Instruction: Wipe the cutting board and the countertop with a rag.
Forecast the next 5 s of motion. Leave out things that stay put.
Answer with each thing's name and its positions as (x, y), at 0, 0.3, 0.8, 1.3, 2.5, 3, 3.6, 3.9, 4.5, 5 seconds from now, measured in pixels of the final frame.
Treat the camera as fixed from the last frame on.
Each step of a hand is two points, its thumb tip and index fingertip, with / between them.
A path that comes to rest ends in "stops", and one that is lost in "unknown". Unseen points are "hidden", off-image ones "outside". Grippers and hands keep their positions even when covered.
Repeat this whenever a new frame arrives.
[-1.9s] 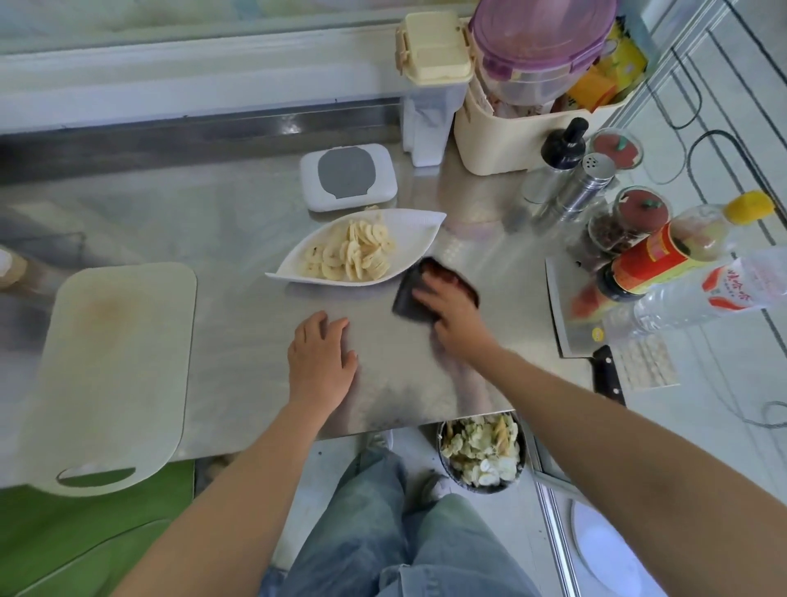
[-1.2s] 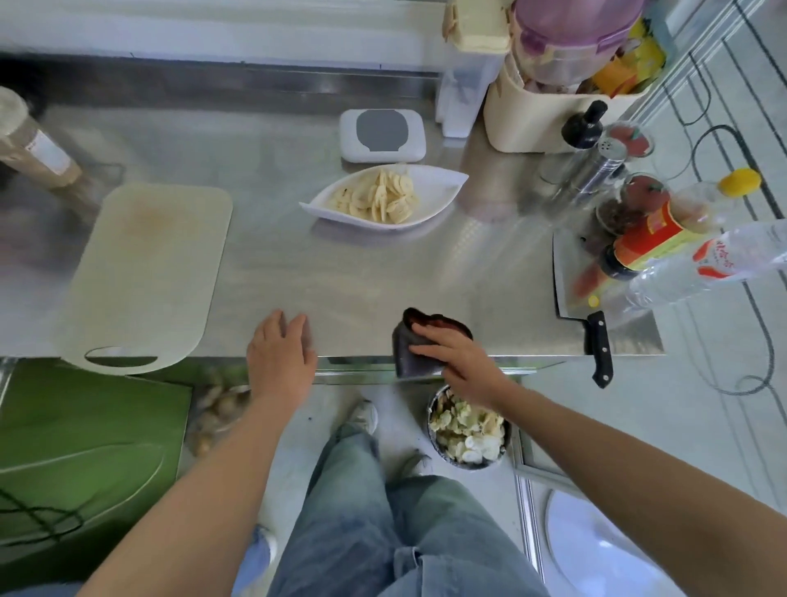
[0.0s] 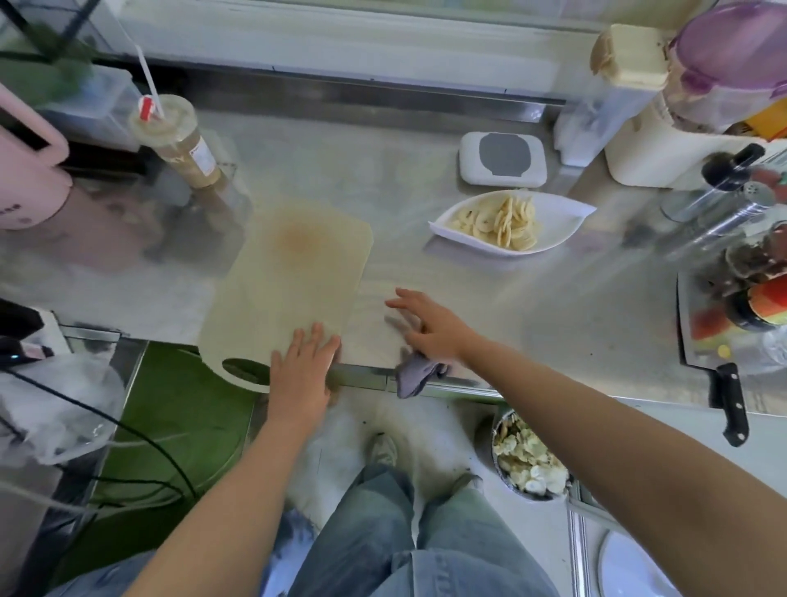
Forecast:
dark gray rag: (419, 372) (393, 414) (414, 373) (568, 423) (377, 295) (414, 275) (422, 342) (402, 318) (487, 400) (547, 383)
pale plastic cutting board: (289, 295) (292, 307) (333, 331) (480, 339) (538, 334) (541, 335) stops
left hand: (325, 382)/(334, 334) (269, 373)/(249, 403) (249, 401)/(256, 403) (382, 347)/(384, 349) (376, 304)/(355, 285) (411, 283)/(409, 262) (414, 353)/(426, 345) (392, 326)/(398, 310) (465, 386)/(481, 385) (525, 361)/(536, 378)
right hand: (407, 333)/(386, 304) (375, 372)/(348, 341) (408, 330)/(407, 356) (560, 398)/(560, 418) (484, 329)/(470, 301) (476, 365)/(487, 310) (477, 367)/(489, 309) (500, 353)/(495, 312) (507, 379)/(491, 357) (573, 378)/(572, 365)

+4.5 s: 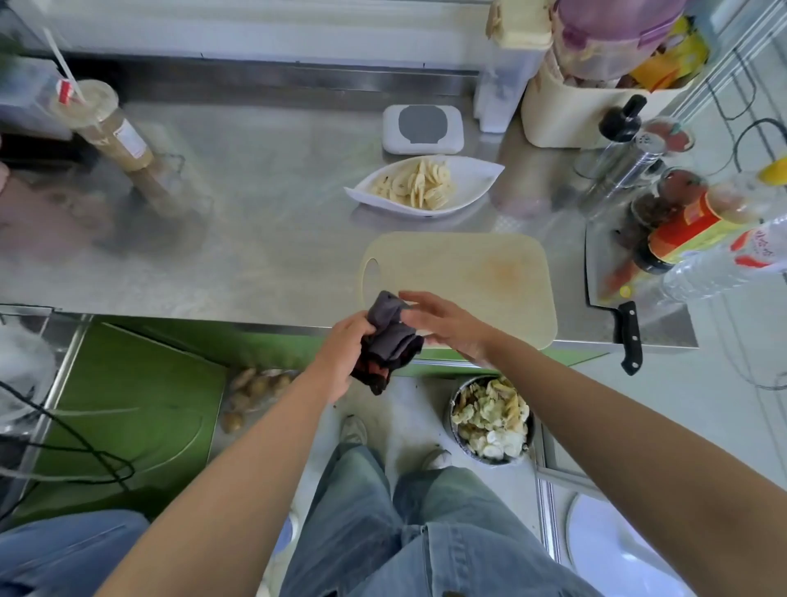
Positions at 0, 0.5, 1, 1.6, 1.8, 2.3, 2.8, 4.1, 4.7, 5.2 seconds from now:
dark gray rag: (387, 340) (437, 318) (466, 328) (478, 314) (467, 270) (431, 140) (420, 122) stops
black-handled cleaver: (616, 287) (616, 287) (616, 287) (616, 287) (616, 287) (616, 287) (616, 287) (604, 281) (616, 253) (629, 244)
left hand: (370, 330)/(385, 328) (420, 301)/(433, 318) (453, 315)/(467, 288) (470, 288)/(468, 280) (452, 260)/(450, 251) (409, 127)/(407, 129) (408, 124)/(396, 108) (517, 325)/(522, 252) (520, 307)/(518, 254) (434, 299)/(401, 254)
right hand: (399, 316)/(395, 303) (468, 315)/(462, 301) (461, 310)/(456, 322) (492, 320)/(475, 319) (481, 261)/(474, 258) (452, 144)/(449, 110) (450, 125)/(444, 113) (618, 316)/(626, 285) (633, 283)/(633, 258) (479, 324)/(493, 261)

